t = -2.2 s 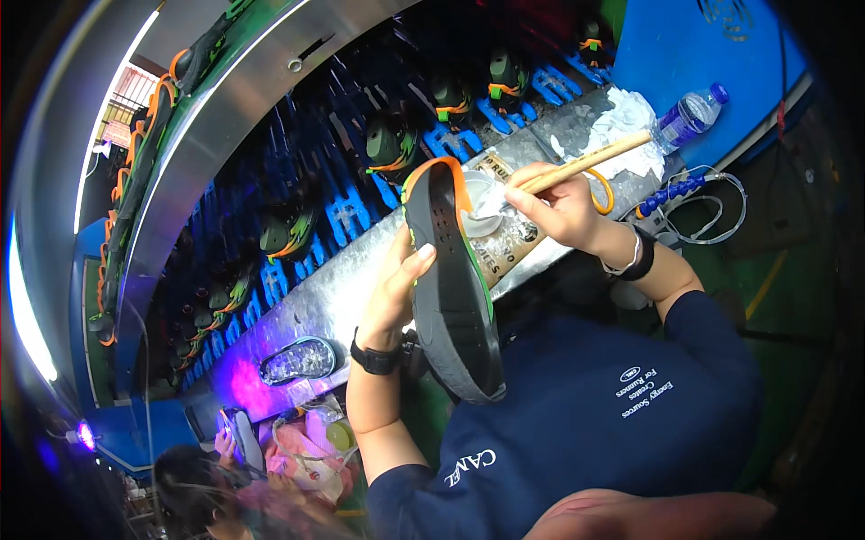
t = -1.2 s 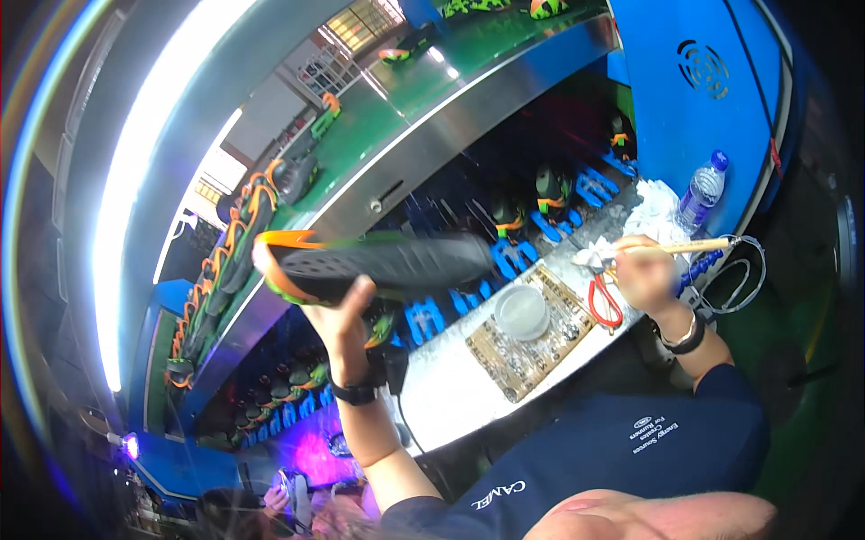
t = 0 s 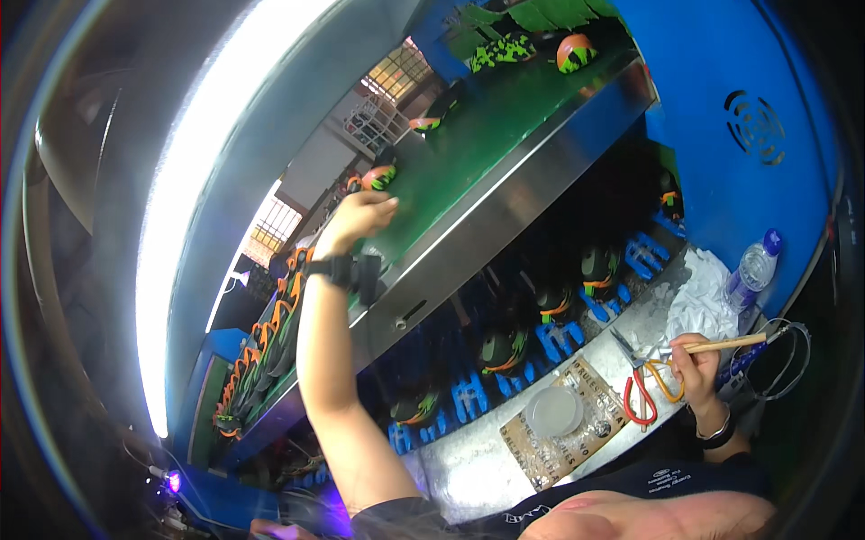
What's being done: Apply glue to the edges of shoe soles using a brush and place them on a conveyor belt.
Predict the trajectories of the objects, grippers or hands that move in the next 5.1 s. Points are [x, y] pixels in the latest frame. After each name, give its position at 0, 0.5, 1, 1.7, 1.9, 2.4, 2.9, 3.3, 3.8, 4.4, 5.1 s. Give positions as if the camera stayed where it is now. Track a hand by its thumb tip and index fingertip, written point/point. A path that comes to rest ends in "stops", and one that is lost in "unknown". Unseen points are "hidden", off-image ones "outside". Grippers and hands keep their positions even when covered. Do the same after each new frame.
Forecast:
wooden-handled glue brush: [703, 347] [711, 367] [717, 381] [586, 370] [581, 373] [592, 395] [577, 415] [585, 420] [591, 407] [587, 409] [578, 429]
black sole with orange and green trim: hidden [325, 265] [264, 309] [516, 486] [517, 485] [463, 438] [461, 426] [454, 438] [451, 436] [473, 418] [488, 424]
left hand: [393, 205]/[387, 204] [331, 262]/[315, 273] [299, 290]/[245, 303] [484, 500]/[494, 463] [508, 509]/[514, 478] [476, 471]/[460, 441] [479, 476]/[465, 445] [485, 476]/[456, 446] [484, 479]/[457, 448] [481, 463]/[465, 425] unknown
right hand: [676, 353]/[675, 348] [678, 373]/[676, 366] [686, 387]/[685, 380] [565, 395]/[569, 391] [564, 396]/[569, 392] [559, 422]/[560, 418] [542, 444]/[538, 438] [549, 447]/[546, 445] [557, 432]/[556, 428] [548, 434]/[545, 429] [539, 449]/[535, 445]

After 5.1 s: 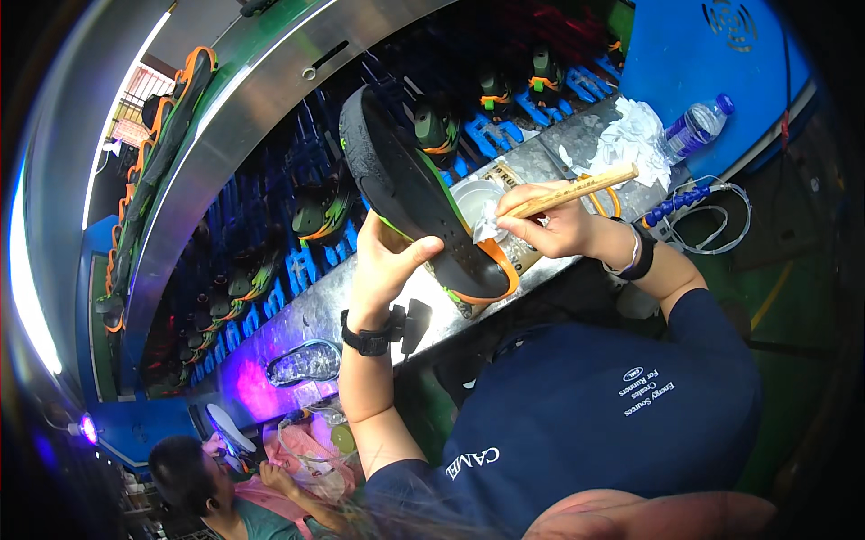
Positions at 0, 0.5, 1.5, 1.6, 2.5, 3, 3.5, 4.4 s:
wooden-handled glue brush: [557, 197] [561, 155] [682, 178] [733, 182] [741, 186] [712, 164] [728, 201] [516, 174]
black sole with orange and green trim: [428, 205] [441, 212] [481, 183] [485, 134] outside outside outside hidden
black sole with orange and green trim: hidden hidden outside outside outside [246, 10] [271, 22] [400, 336]
right hand: [507, 227]/[503, 219] [501, 180]/[497, 173] [643, 187]/[638, 179] [705, 181]/[698, 171] [726, 174]/[721, 170] [697, 156]/[690, 153] [696, 189]/[689, 183] [498, 197]/[501, 195]

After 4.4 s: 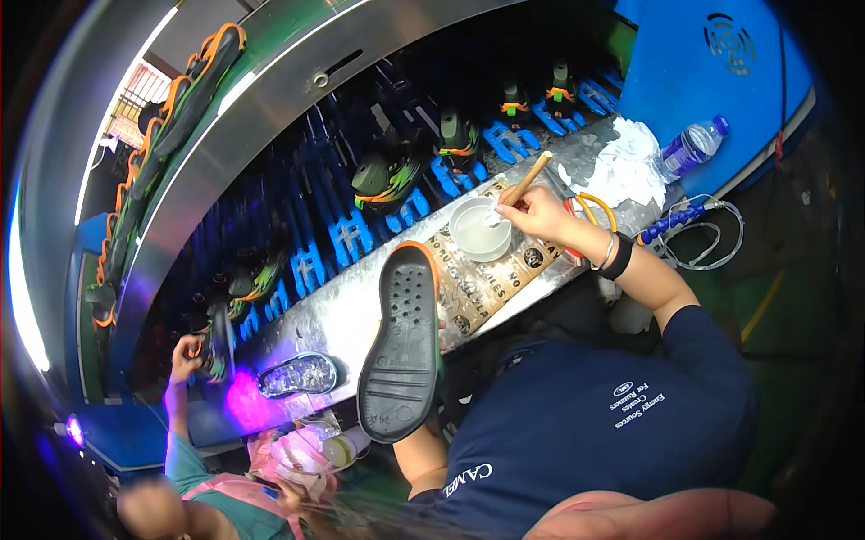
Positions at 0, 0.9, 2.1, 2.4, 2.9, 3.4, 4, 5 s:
wooden-handled glue brush: [520, 188] [523, 180] [528, 194] [530, 197] [543, 197] [535, 221] [556, 267] [658, 197]
black sole with orange and green trim: [401, 342] [441, 330] [461, 330] [467, 325] [464, 325] [462, 316] [448, 301] outside
left hand: [380, 319]/[413, 302] [265, 462]/[255, 457] [421, 304]/[447, 292] [426, 286]/[457, 276] [428, 290]/[446, 269] [431, 286]/[433, 249] [419, 277]/[411, 234] [269, 5]/[231, 36]
right hand: [503, 209]/[505, 207] [504, 199]/[506, 194] [493, 224]/[495, 222] [493, 236]/[495, 237] [500, 230]/[501, 229] [491, 253]/[493, 253] [512, 310]/[513, 308] [633, 201]/[628, 207]

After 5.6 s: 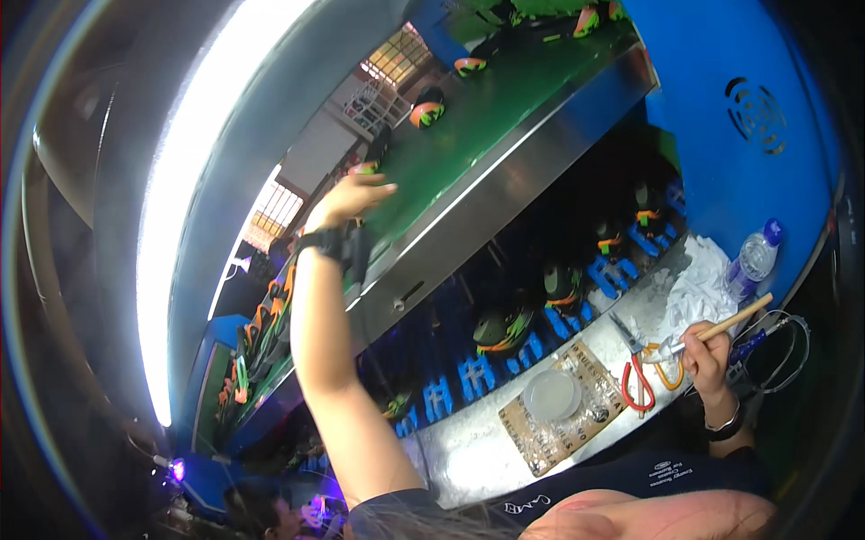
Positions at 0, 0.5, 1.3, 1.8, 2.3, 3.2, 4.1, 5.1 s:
wooden-handled glue brush: [711, 332] [712, 343] [721, 367] [603, 359] [582, 361] [582, 405] [596, 400] [578, 402]
black sole with orange and green trim: hidden [327, 265] [312, 287] [478, 485] [497, 476] [449, 411] [437, 414] [472, 410]
left hand: [386, 193]/[374, 187] [331, 301]/[306, 309] [277, 310]/[265, 306] [450, 458]/[446, 434] [496, 495]/[508, 462] [480, 458]/[465, 424] [478, 461]/[463, 437] [490, 450]/[481, 413]
right hand: [689, 339]/[685, 344] [689, 351]/[685, 355] [696, 373]/[690, 377] [577, 382]/[580, 380] [562, 382]/[568, 379] [542, 429]/[537, 424] [557, 424]/[556, 421] [542, 425]/[540, 423]

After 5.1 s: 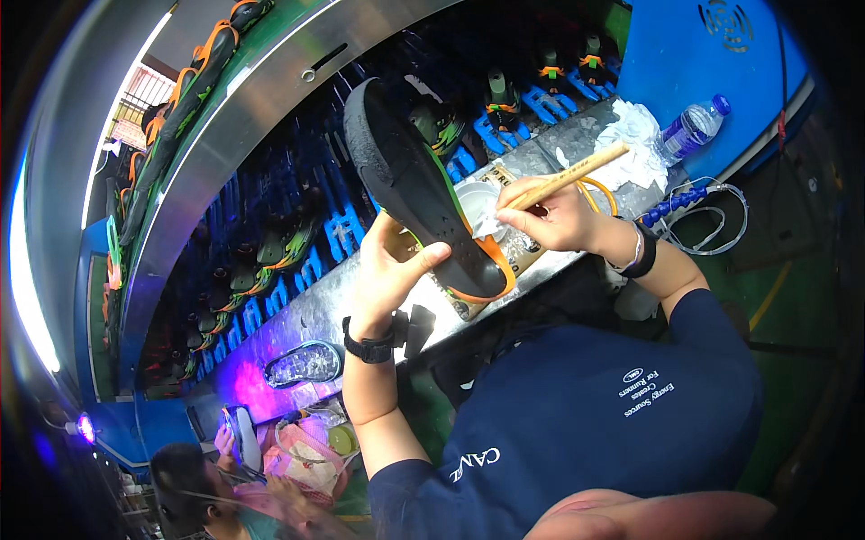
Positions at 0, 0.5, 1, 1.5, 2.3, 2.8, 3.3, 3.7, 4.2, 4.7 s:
wooden-handled glue brush: [554, 185] [554, 143] [572, 139] [759, 204] [700, 173] [706, 177] [527, 165] [512, 176] [543, 202] [542, 212]
black sole with orange and green trim: [419, 193] [444, 204] [465, 195] outside outside stops
black sole with orange and green trim: hidden hidden hidden [173, 86] [184, 52] [140, 58] [392, 311] [394, 331] [337, 213] [344, 204]
left hand: [448, 250]/[426, 203] [467, 261]/[448, 205] [479, 240]/[456, 192] outside [181, 104]/[160, 119] [132, 87]/[123, 95] [381, 306]/[386, 286] [392, 356]/[416, 312] [389, 279]/[353, 220] [413, 286]/[369, 224]
right hand: [507, 217]/[505, 214] [502, 173]/[501, 169] [525, 161]/[524, 155] [738, 187]/[730, 176] [678, 165]/[669, 163] [673, 173]/[665, 169] [499, 187]/[503, 187] [490, 201]/[494, 199] [493, 249]/[489, 241] [490, 242]/[485, 235]

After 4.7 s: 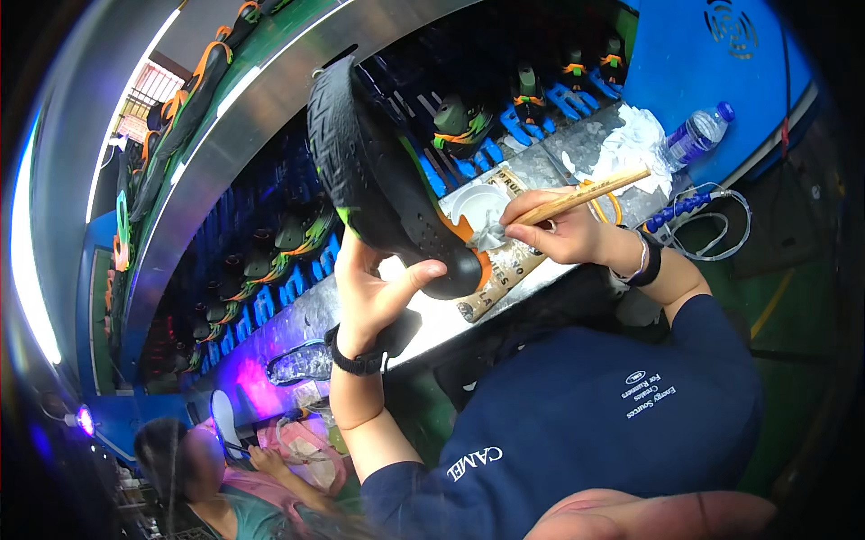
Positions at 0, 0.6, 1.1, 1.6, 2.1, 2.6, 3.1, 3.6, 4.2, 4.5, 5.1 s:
wooden-handled glue brush: [561, 205] [576, 200] [580, 201] [580, 200] [568, 209] [572, 146] [600, 154] [755, 209] [737, 196] [718, 177] [724, 199]
black sole with orange and green trim: [389, 186] [380, 190] [379, 183] [398, 178] [427, 188] [449, 205] [470, 189] outside outside stops
left hand: [444, 268]/[403, 209] [452, 266]/[419, 227] [447, 259]/[424, 228] [446, 251]/[411, 197] [448, 239]/[425, 188] [469, 258]/[446, 197] [492, 230]/[469, 176] outside outside/[262, 6] [246, 4]/[241, 6] outside
right hand: [513, 231]/[508, 225] [527, 237]/[523, 231] [530, 226]/[527, 223] [532, 234]/[527, 230] [521, 240]/[518, 236] [515, 177]/[512, 173] [544, 177]/[543, 177] [733, 197]/[726, 187] [724, 183]/[718, 179] [702, 166]/[695, 164] [705, 188]/[699, 181]

